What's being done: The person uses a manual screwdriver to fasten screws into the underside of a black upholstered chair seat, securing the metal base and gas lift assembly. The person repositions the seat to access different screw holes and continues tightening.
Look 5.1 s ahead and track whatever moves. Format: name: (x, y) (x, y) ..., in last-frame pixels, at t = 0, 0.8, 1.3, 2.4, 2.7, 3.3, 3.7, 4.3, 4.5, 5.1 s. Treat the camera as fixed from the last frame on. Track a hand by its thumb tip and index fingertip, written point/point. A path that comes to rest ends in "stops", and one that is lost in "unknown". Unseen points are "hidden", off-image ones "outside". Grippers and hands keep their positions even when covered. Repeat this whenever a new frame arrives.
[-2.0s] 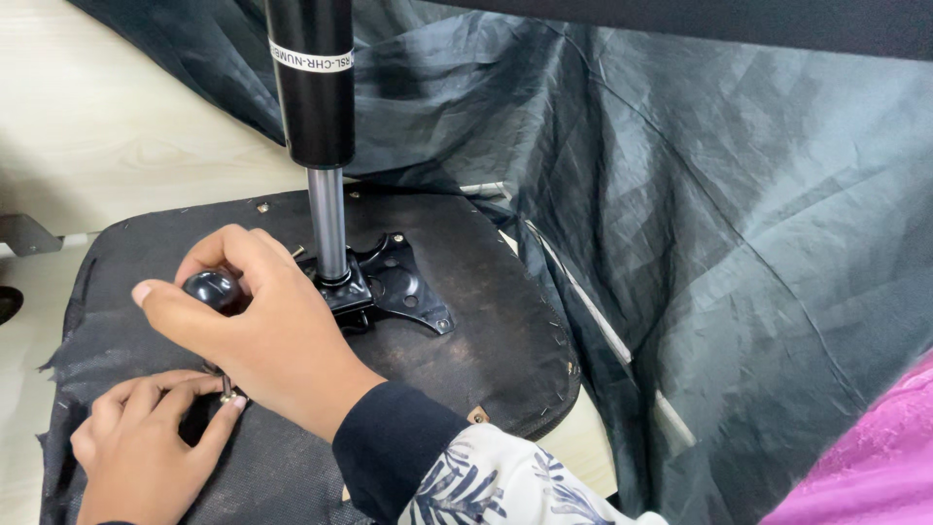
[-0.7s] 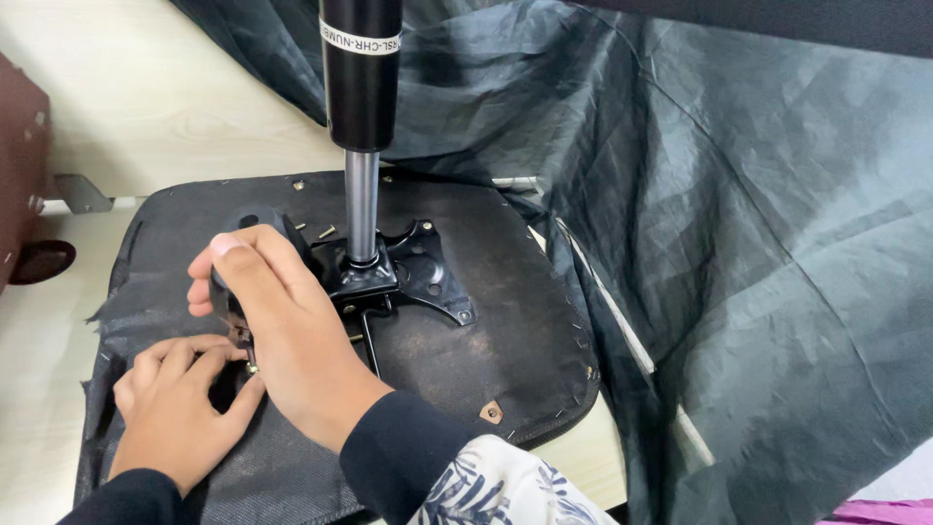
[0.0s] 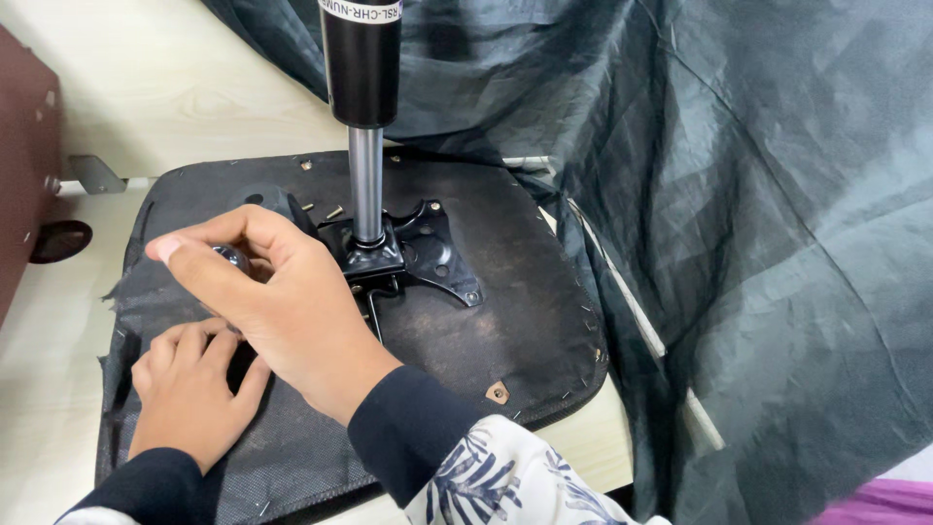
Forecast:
black-handled screwdriver: (230, 264) (226, 287) (197, 259) (217, 288) (223, 300) (223, 290) (209, 280) (206, 267) (234, 266) (258, 261)
right hand: (182, 257)/(177, 262) (218, 229)/(201, 259) (135, 224)/(162, 234) (177, 220)/(198, 259) (219, 246)/(212, 254) (204, 233)/(200, 242) (171, 219)/(175, 228) (148, 213)/(185, 247) (188, 206)/(225, 248) (233, 193)/(257, 219)

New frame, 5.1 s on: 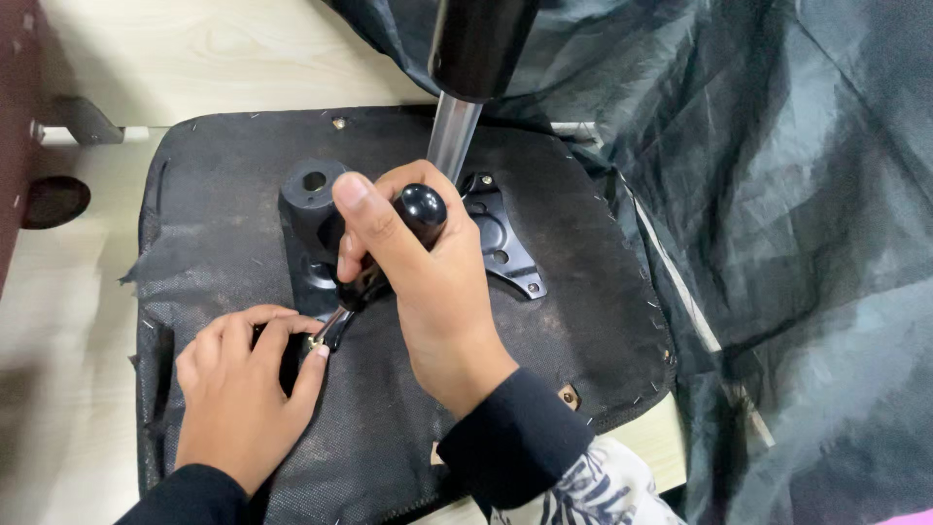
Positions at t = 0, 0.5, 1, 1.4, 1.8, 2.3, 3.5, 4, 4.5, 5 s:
black-handled screwdriver: (376, 270) (403, 248) (359, 276) (354, 275) (360, 296) (376, 316) (354, 287) (362, 305) (331, 314) (340, 306)
left hand: (322, 356)/(313, 331) (325, 359)/(316, 332) (325, 358)/(313, 331) (324, 359)/(312, 331) (324, 365)/(308, 341) stops
right hand: (353, 186)/(369, 216) (478, 171)/(415, 180) (332, 226)/(379, 216) (317, 238)/(335, 217) (313, 233)/(337, 263) (347, 239)/(365, 263) (327, 205)/(349, 221) (328, 213)/(363, 241) (314, 235)/(312, 248) (338, 207)/(312, 204)

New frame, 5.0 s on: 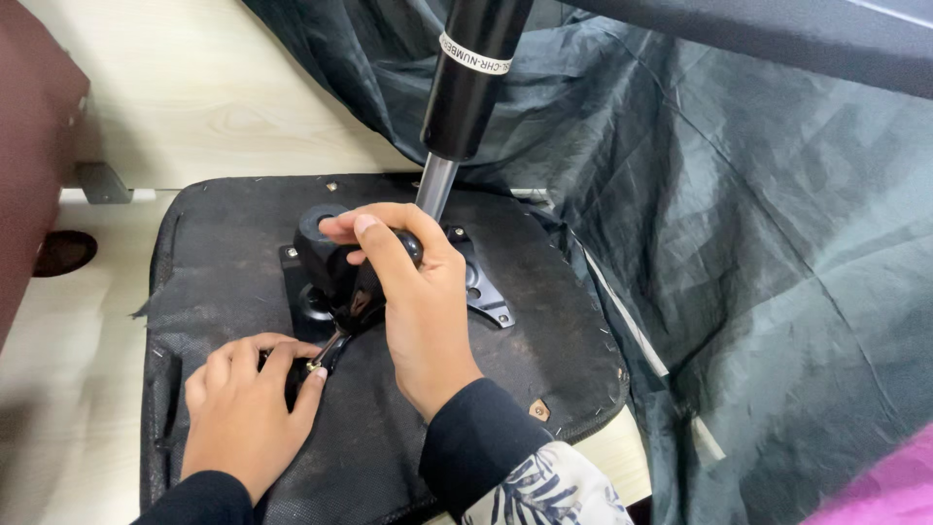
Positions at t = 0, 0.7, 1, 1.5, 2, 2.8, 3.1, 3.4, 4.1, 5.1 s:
black-handled screwdriver: (364, 295) (332, 287) (329, 291) (315, 298) (335, 298) (332, 309) (310, 301) (330, 290) (354, 296) (387, 282)
right hand: (368, 218)/(346, 218) (353, 231)/(314, 228) (338, 230)/(316, 229) (283, 255)/(305, 248) (323, 228)/(345, 234) (289, 248)/(305, 280) (326, 234)/(282, 252) (361, 218)/(320, 225) (366, 238)/(364, 246) (346, 255)/(345, 271)

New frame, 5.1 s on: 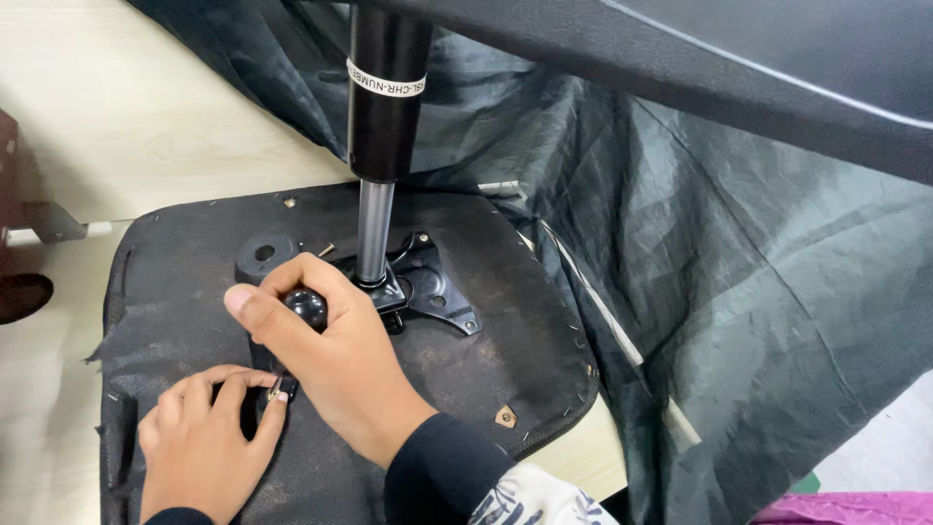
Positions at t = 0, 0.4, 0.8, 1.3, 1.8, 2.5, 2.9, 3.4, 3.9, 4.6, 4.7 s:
black-handled screwdriver: (299, 322) (300, 316) (310, 318) (314, 314) (297, 316) (327, 328) (312, 341) (303, 335) (324, 341) (314, 335) (315, 335)
right hand: (247, 302)/(253, 316) (270, 297)/(252, 285) (257, 309)/(270, 303) (261, 310)/(275, 317) (270, 318)/(265, 297) (286, 307)/(310, 279) (319, 306)/(274, 278) (276, 326)/(275, 315) (284, 318)/(310, 302) (287, 312)/(304, 306) (279, 322)/(306, 309)

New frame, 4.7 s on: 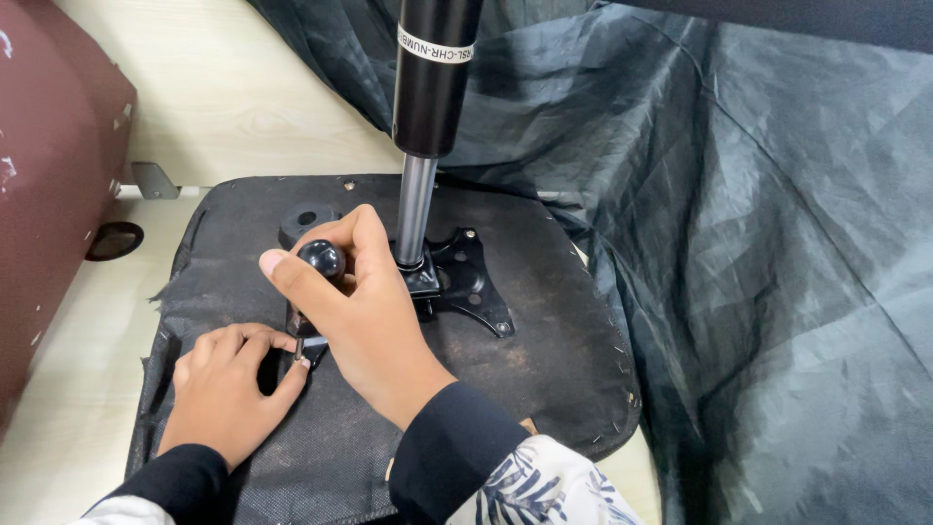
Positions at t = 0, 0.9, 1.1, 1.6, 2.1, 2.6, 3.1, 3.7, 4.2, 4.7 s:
black-handled screwdriver: (312, 284) (319, 308) (317, 303) (321, 307) (321, 308) (303, 294) (288, 289) (284, 291) (277, 307) (267, 301)
right hand: (275, 263)/(309, 258) (319, 260)/(302, 274) (319, 253)/(302, 260) (290, 281)/(273, 276) (269, 285)/(296, 303) (239, 260)/(269, 286) (303, 245)/(294, 229) (293, 240)/(301, 239) (279, 247)/(285, 249) (247, 231)/(256, 260)

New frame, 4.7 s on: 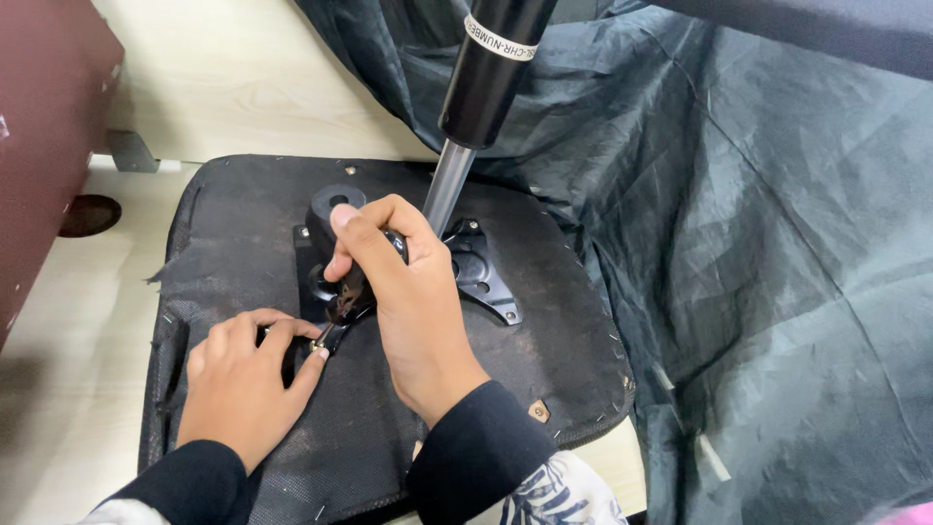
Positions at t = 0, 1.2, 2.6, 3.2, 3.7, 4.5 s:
black-handled screwdriver: (359, 287) (335, 272) (352, 272) (331, 267) (355, 267) (351, 285)
right hand: (345, 217)/(347, 245) (337, 217)/(336, 221) (381, 226)/(335, 217) (346, 210)/(307, 207) (355, 210)/(353, 217) (339, 215)/(334, 232)

